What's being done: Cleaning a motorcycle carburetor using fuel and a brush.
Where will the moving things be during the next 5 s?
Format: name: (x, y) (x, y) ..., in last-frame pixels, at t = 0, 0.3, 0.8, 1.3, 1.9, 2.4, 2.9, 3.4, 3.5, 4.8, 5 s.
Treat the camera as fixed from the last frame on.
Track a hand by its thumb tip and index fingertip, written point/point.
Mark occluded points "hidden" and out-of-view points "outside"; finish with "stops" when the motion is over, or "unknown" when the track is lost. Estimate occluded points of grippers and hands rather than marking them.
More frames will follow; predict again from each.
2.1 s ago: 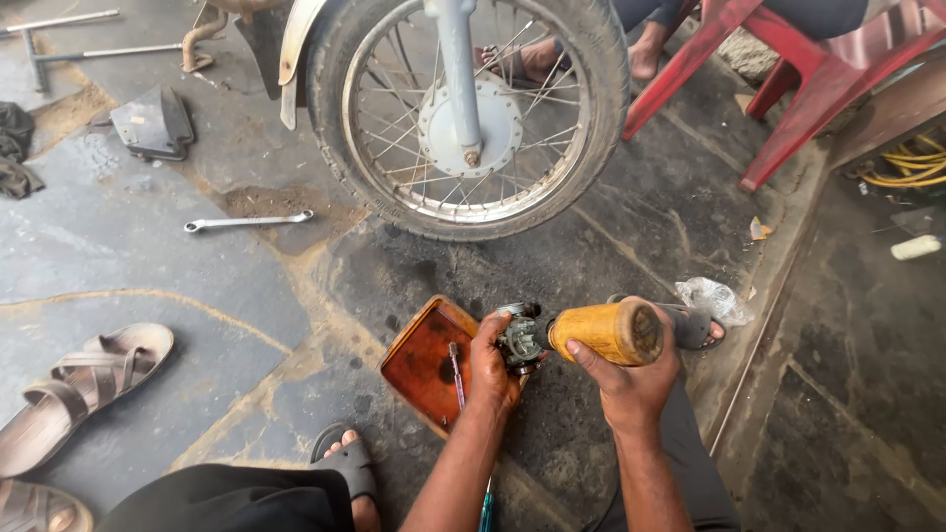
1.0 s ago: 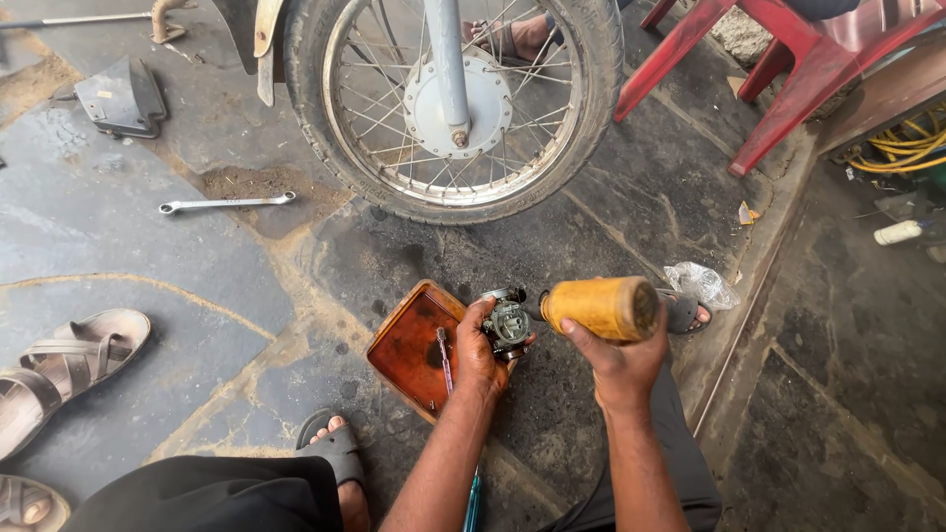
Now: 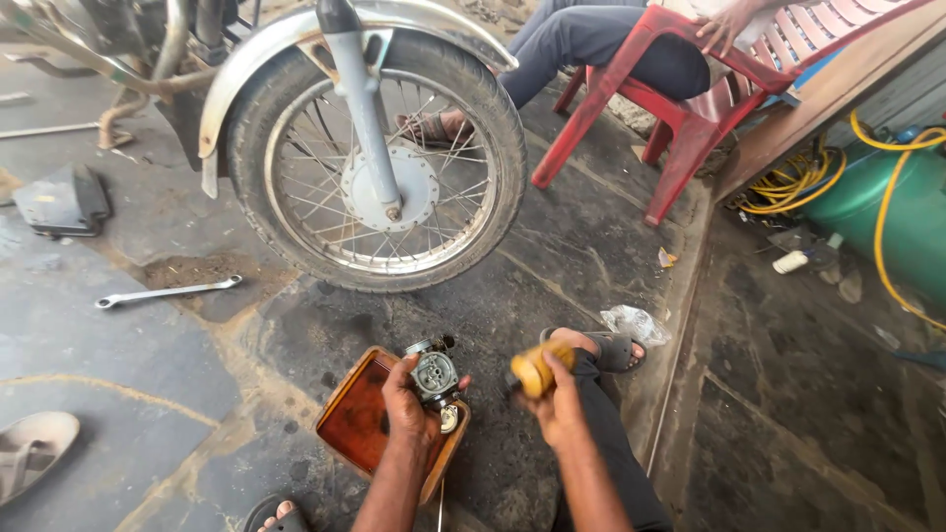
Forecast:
metal carburetor: (435, 372) (382, 361) (393, 358) (409, 366) (419, 362) (437, 371) (448, 393) (446, 398) (447, 400) (418, 349) (416, 347)
yellow squeeze bottle: (540, 369) (510, 443) (486, 410) stops
purple toothbrush: (395, 412) (395, 412) (395, 412) (423, 391) (397, 357) (405, 351) (413, 303) (411, 321) (407, 324) (398, 334) (408, 335)
left hand: (414, 356)/(428, 348) (347, 344)/(375, 334) (370, 336)/(385, 335) (380, 336)/(410, 343) (390, 345)/(416, 344) (408, 347)/(435, 351) (423, 339)/(431, 352) (424, 372)/(434, 379) (415, 364)/(434, 382) (384, 338)/(400, 331) (397, 340)/(403, 336)
right hand: (549, 357)/(539, 353) (500, 454)/(519, 447) (406, 444)/(421, 428) (434, 422)/(446, 428) (442, 425)/(433, 412) (450, 432)/(446, 412) (489, 398)/(478, 375) (474, 410)/(464, 390) (474, 406)/(464, 388) (444, 416)/(437, 396) (455, 416)/(443, 401)

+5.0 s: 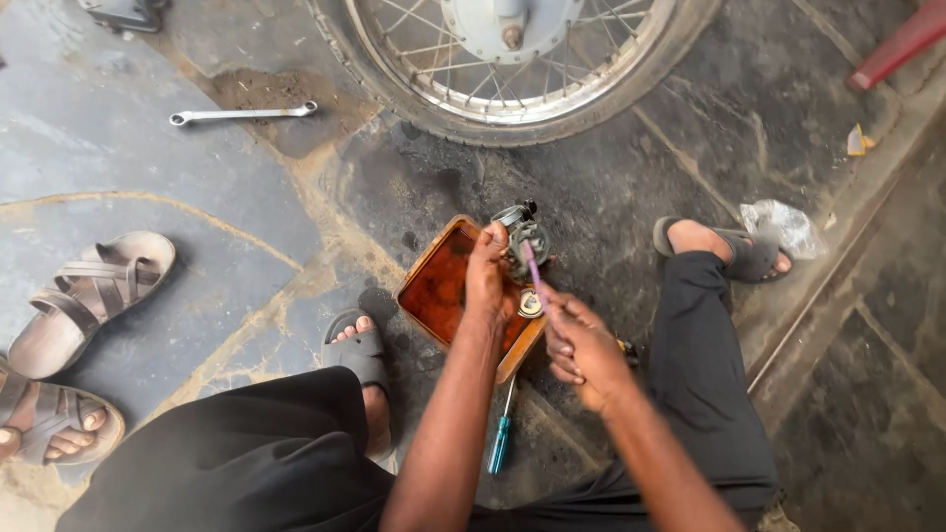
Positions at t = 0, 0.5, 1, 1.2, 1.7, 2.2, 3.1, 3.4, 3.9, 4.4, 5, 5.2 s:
metal carburetor: (522, 241) (516, 257) (514, 263) (517, 262) (524, 273) (520, 265) (523, 279) (530, 277) (522, 270) (520, 271) (506, 273) (523, 277)
purple toothbrush: (535, 275) (532, 292) (540, 294) (520, 301) (543, 291) (544, 280) (524, 315) (545, 287) (524, 303) (547, 274) (530, 299) (538, 299)
left hand: (501, 230)/(508, 224) (503, 237)/(510, 235) (499, 257)/(507, 242) (497, 254)/(511, 243) (498, 255)/(537, 248) (494, 249)/(515, 245) (504, 254)/(505, 260) (517, 250)/(526, 260) (505, 259)/(512, 253) (507, 262)/(513, 260) (483, 253)/(501, 251) (501, 239)/(515, 245)
right hand: (551, 326)/(540, 306) (560, 323)/(552, 305) (565, 317)/(560, 303) (526, 330)/(519, 330) (557, 320)/(557, 307) (554, 328)/(559, 298) (537, 345)/(533, 346) (551, 330)/(554, 320) (531, 342)/(536, 319) (542, 322)/(554, 296) (543, 341)/(549, 309) (568, 346)/(562, 315)

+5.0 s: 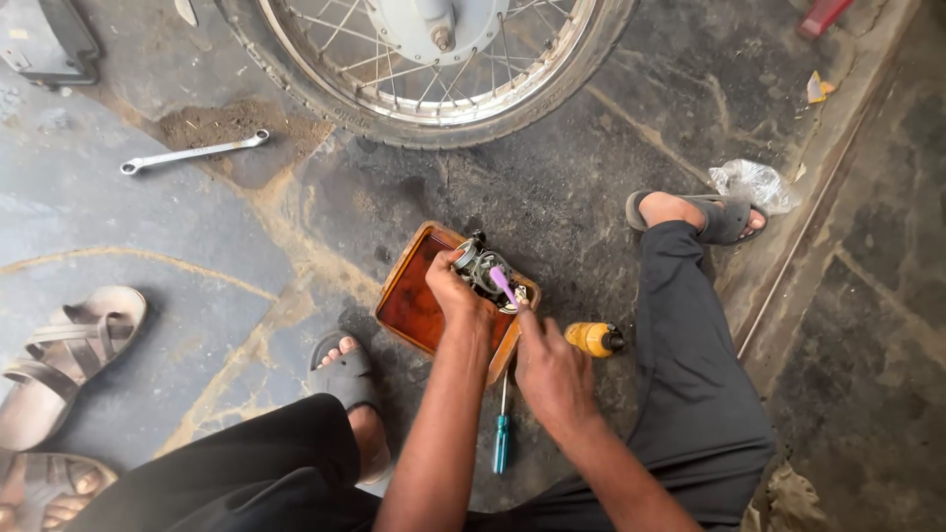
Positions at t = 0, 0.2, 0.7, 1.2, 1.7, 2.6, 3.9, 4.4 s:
metal carburetor: (482, 266) (500, 267) (498, 264) (505, 266) (497, 262) (503, 260) (522, 289) (486, 249)
purple toothbrush: (507, 290) (516, 288) (513, 285) (511, 268) (529, 271) (533, 326) (550, 288) (525, 295)
left hand: (455, 250)/(474, 245) (472, 233)/(487, 236) (466, 228)/(485, 228) (472, 236)/(485, 240) (467, 234)/(485, 232) (480, 243)/(486, 256) (516, 247)/(531, 251) (457, 223)/(481, 232)
right hand: (526, 329)/(527, 297) (553, 330)/(543, 300) (547, 326)/(540, 295) (541, 318)/(538, 282) (554, 305)/(551, 295) (528, 334)/(521, 329) (579, 315)/(575, 293) (540, 321)/(539, 308)

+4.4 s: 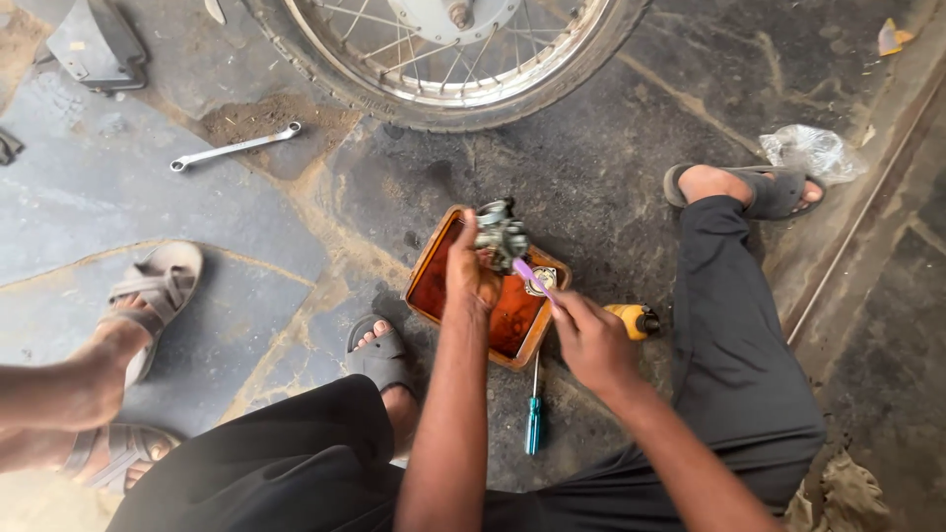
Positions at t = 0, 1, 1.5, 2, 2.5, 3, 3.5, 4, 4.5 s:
metal carburetor: (500, 235) (442, 219) (485, 213) (483, 212) (478, 220) (481, 216) (487, 231) (498, 224) (498, 230)
purple toothbrush: (535, 281) (483, 278) (491, 263) (509, 276) (502, 281) (500, 278) (506, 277) (521, 270) (523, 281)
left hand: (467, 211)/(494, 218) (436, 207)/(427, 187) (444, 198)/(448, 194) (437, 200)/(449, 198) (409, 208)/(443, 196) (420, 200)/(439, 166) (450, 196)/(456, 200) (428, 192)/(479, 195) (463, 194)/(484, 196)
right hand: (552, 307)/(550, 292) (501, 307)/(500, 290) (513, 300)/(508, 269) (527, 280)/(512, 279) (508, 306)/(514, 295) (508, 297)/(511, 294) (521, 306)/(523, 288) (529, 283)/(529, 282) (533, 307)/(532, 288)

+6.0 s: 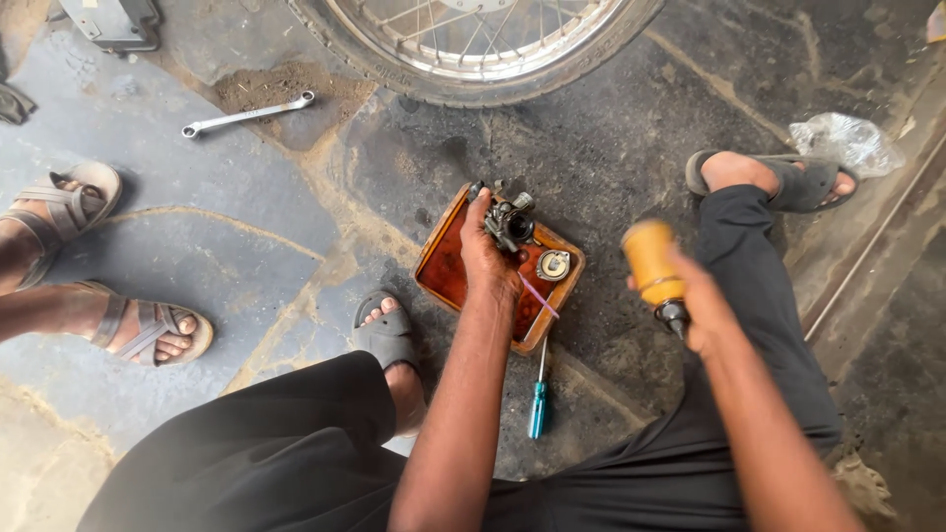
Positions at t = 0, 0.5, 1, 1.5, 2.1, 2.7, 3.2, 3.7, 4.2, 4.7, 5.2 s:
metal carburetor: (506, 219) (536, 223) (548, 224) (557, 229) (552, 223) (551, 227) (550, 230) (548, 225) (559, 221) stops
yellow squeeze bottle: (656, 272) (739, 257) (733, 271) (719, 279) (720, 317) (754, 295) (753, 315) (754, 331) (743, 317) (742, 301) (712, 299)
left hand: (483, 190)/(500, 201) (517, 200)/(528, 211) (527, 199)/(528, 208) (533, 205)/(555, 220) (529, 199)/(548, 213) (536, 211)/(542, 194) (539, 213)/(545, 197) (521, 201)/(546, 201) (534, 202)/(537, 183) (566, 229)/(555, 179) (564, 224)/(545, 179)
right hand: (660, 254)/(642, 260) (694, 262)/(758, 233) (675, 278)/(819, 242) (659, 285)/(794, 250) (652, 314)/(820, 279) (677, 297)/(821, 259) (676, 325)/(817, 262) (686, 331)/(837, 279) (671, 313)/(841, 286) (681, 298)/(865, 275) (658, 296)/(791, 266)

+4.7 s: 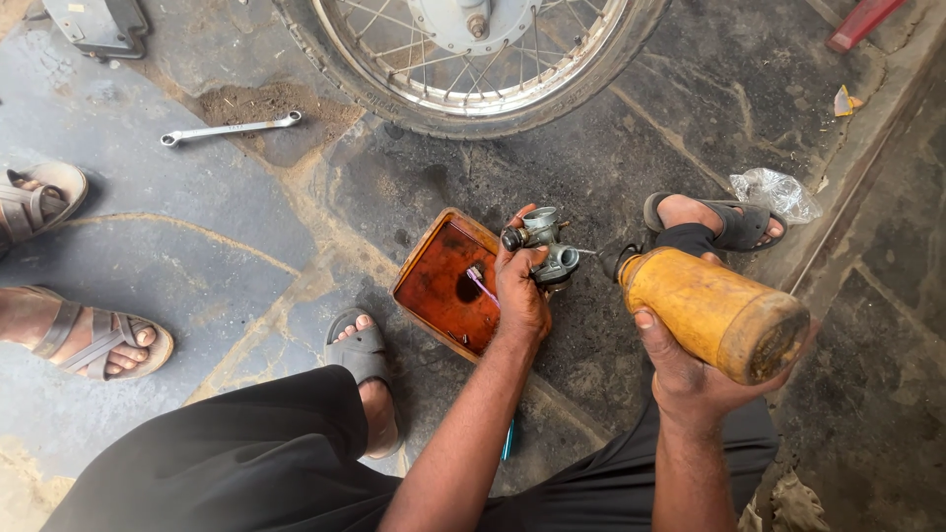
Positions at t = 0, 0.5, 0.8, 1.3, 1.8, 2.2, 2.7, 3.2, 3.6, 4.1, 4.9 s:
metal carburetor: (542, 245) (535, 244) (536, 248) (552, 248) (574, 250) (561, 261) (559, 267) (561, 266) (561, 264) (560, 260) (574, 262)
yellow squeeze bottle: (709, 312) (689, 309) (686, 308) (678, 282) (682, 300) (689, 354) (668, 365) (665, 361) (667, 357) (679, 355) (731, 322)
left hand: (540, 254)/(530, 208) (538, 249)/(521, 207) (533, 255)/(517, 220) (498, 227)/(545, 214) (538, 248)/(552, 219) (545, 245)/(539, 216) (541, 253)/(548, 223) (544, 255)/(549, 226) (540, 252)/(540, 229) (530, 234)/(563, 230) (539, 230)/(569, 221)
right hand: (653, 314)/(799, 295) (632, 312)/(743, 285) (627, 314)/(737, 287) (632, 298)/(703, 250) (629, 310)/(725, 276) (627, 365)/(738, 332) (606, 378)/(708, 342) (604, 374)/(698, 339) (609, 368)/(703, 335) (623, 369)/(721, 328) (666, 332)/(784, 292)

